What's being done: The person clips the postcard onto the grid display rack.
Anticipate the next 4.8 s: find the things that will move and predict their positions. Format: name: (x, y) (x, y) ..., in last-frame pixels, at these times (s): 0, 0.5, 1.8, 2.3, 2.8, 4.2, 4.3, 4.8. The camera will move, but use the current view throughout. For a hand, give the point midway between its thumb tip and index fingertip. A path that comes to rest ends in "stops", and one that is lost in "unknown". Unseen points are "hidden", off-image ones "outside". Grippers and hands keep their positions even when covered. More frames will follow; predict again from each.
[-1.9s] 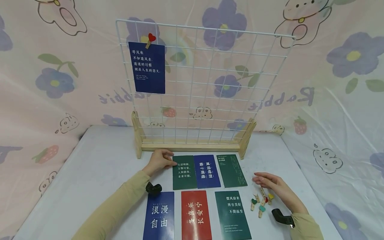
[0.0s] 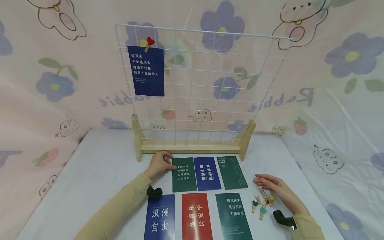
green postcard with four lines of white text: (184, 174) (184, 174) (180, 172) (180, 172) (178, 170) stops
left hand: (176, 164) (174, 164) (170, 162) (170, 162) (168, 160) stops
right hand: (261, 178) (260, 178) (264, 186) stops

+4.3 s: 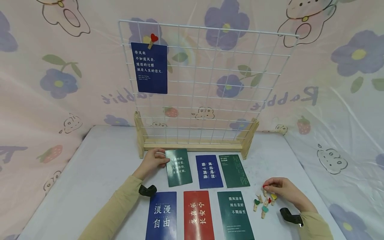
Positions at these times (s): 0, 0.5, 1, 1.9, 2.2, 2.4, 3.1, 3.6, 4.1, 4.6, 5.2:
green postcard with four lines of white text: (178, 167) (178, 167) (177, 167) (176, 166) (177, 166) (177, 165) (179, 159) (180, 155) (183, 152) (186, 146) (186, 139)
wooden clip with red heart: (265, 190) (265, 189) (262, 183) (252, 174) (249, 172) (247, 170) (233, 161) (221, 151) (215, 147) (213, 145) (212, 137)
left hand: (168, 157) (168, 157) (167, 157) (166, 156) (168, 155) (168, 154) (169, 149) (172, 145) (173, 141) (175, 136) (175, 129)
right hand: (266, 188) (266, 187) (263, 180) (254, 171) (250, 169) (248, 166) (234, 158) (224, 149) (218, 145) (216, 143) (216, 135)

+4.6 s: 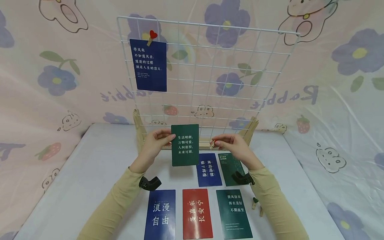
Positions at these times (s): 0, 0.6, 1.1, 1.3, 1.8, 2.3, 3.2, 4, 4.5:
green postcard with four lines of white text: (185, 145) (185, 137) (186, 133) (185, 130) (187, 123) (186, 113) (184, 80) (186, 69) (186, 69)
wooden clip with red heart: (212, 143) (212, 136) (211, 130) (212, 128) (211, 120) (210, 111) (203, 68) (197, 44) (194, 40)
left hand: (174, 134) (174, 127) (174, 123) (174, 120) (176, 112) (174, 101) (172, 68) (173, 55) (173, 53)
right hand: (216, 142) (215, 134) (215, 127) (215, 125) (215, 117) (214, 107) (206, 62) (202, 37) (197, 32)

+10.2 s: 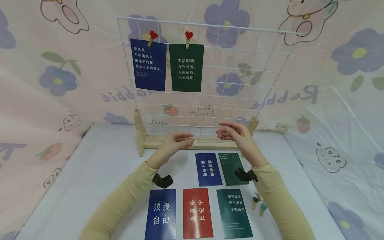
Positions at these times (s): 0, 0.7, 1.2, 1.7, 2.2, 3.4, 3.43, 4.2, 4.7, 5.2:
left hand: (194, 140) (194, 159) (195, 161) (196, 160) (198, 160) stops
right hand: (223, 125) (236, 155) (253, 165) (265, 172) (268, 177) (275, 186) (276, 186) (279, 189) (277, 195) (275, 196)

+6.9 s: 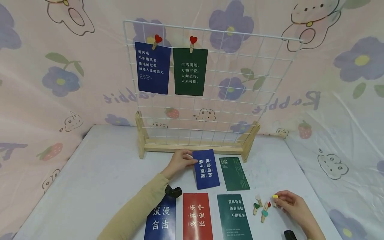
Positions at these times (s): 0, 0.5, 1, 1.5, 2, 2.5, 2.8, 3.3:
blue postcard with sideways white text: (206, 169) (201, 164) (196, 161) (193, 163) (192, 158) (192, 158) (194, 156) (200, 143)
wooden clip with yellow heart: (275, 199) (266, 190) (254, 180) (241, 171) (232, 162) (227, 149) (227, 143) (229, 136)
left hand: (197, 159) (193, 156) (187, 154) (186, 153) (184, 147) (186, 145) (188, 142) (191, 131)
right hand: (278, 199) (266, 187) (254, 177) (242, 170) (233, 161) (229, 149) (229, 143) (230, 135)

